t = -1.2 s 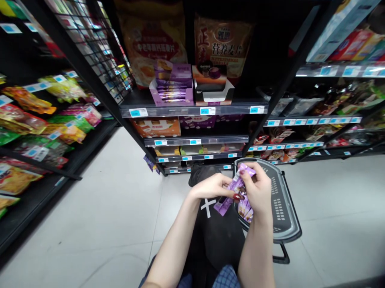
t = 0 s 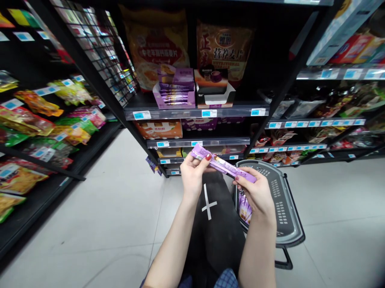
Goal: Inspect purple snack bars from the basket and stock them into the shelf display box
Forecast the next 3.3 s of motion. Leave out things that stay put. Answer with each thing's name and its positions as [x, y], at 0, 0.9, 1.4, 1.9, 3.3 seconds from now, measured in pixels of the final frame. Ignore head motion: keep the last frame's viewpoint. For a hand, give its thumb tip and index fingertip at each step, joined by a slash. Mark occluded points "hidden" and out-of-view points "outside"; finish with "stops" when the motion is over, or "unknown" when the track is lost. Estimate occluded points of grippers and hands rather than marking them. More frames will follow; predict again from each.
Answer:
purple snack bar: [223, 166] [234, 165] [242, 170] [241, 172] [244, 181]
left hand: [210, 155]/[206, 153] [212, 156]/[210, 159] [220, 167]/[216, 173] [216, 173]/[217, 174] [251, 187]/[246, 188]
right hand: [234, 176]/[237, 170] [248, 167]/[261, 163] [269, 168]/[267, 168] [272, 168]/[268, 169] [249, 169]/[252, 171]

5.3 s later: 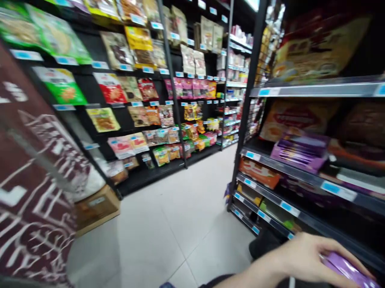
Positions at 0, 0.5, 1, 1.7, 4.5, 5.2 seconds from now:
purple snack bar: [352, 272] outside outside outside [314, 139] [251, 228]

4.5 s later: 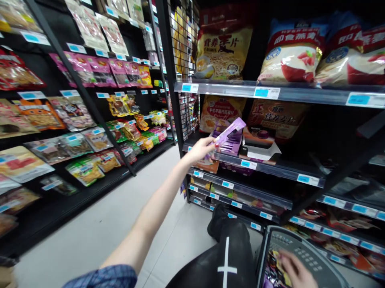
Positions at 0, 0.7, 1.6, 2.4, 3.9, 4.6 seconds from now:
purple snack bar: [227, 133] [177, 239] [188, 244] [183, 244] [195, 255] [198, 262]
left hand: [219, 146]/[220, 148] [143, 243]/[145, 229] [150, 242]/[149, 228] [144, 241]/[148, 232] outside/[177, 248] outside

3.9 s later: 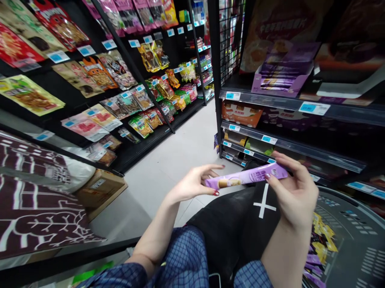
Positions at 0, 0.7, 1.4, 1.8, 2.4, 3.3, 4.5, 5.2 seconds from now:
purple snack bar: [245, 177] [244, 186] [241, 188] [254, 185] [251, 179] [246, 184] [233, 168] [227, 172]
left hand: [222, 196]/[225, 172] [247, 211]/[248, 209] [246, 210]/[249, 207] [241, 217]/[248, 204] [252, 217]/[242, 200] [252, 218]/[247, 198] [204, 163]/[205, 160] [210, 174]/[207, 168]
right hand: [265, 173]/[276, 160] [252, 165]/[256, 156] [248, 163]/[250, 158] [268, 163]/[274, 157] [269, 162]/[265, 152] [260, 160]/[257, 157] [256, 176]/[260, 168] [255, 174]/[256, 176]

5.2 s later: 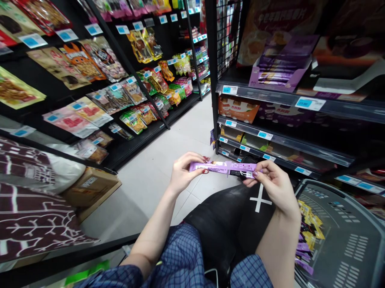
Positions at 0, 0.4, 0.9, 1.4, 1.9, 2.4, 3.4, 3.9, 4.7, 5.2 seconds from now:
purple snack bar: [225, 168] [224, 169] [226, 172] [225, 167] [226, 164] [230, 163] [244, 171] [242, 169] [234, 167] [234, 167]
left hand: [207, 170]/[205, 164] [207, 169]/[205, 165] [209, 173]/[211, 173] [213, 170]/[200, 166] [209, 165]/[206, 155] [207, 169]/[209, 164] [220, 183]/[218, 177] [221, 180]/[223, 168] [212, 170]/[210, 167] [210, 168]/[204, 168]
right hand: [253, 170]/[254, 171] [251, 174]/[249, 173] [252, 176]/[250, 176] [239, 168]/[256, 170] [241, 163]/[257, 163] [250, 164]/[263, 162] [262, 167]/[270, 164] [262, 166]/[270, 163] [251, 165]/[260, 162] [250, 168]/[261, 165]

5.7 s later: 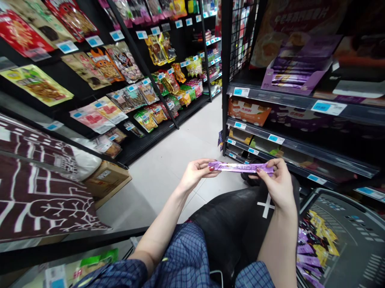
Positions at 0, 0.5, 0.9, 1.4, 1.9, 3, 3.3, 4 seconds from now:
purple snack bar: [241, 167] [237, 170] [238, 171] [238, 170] [235, 170] stops
left hand: [215, 167]/[216, 162] [219, 179]/[220, 167] [222, 180]/[225, 177] [222, 176]/[227, 179] [222, 171]/[221, 166] [218, 167]/[217, 168] [218, 168]/[217, 167] [218, 167]/[217, 165]
right hand: [256, 170]/[268, 167] [254, 169]/[261, 162] [254, 170]/[258, 161] [256, 166]/[257, 163] [248, 172]/[250, 167] [247, 170]/[247, 168] [248, 170]/[248, 168] [254, 172]/[250, 168]

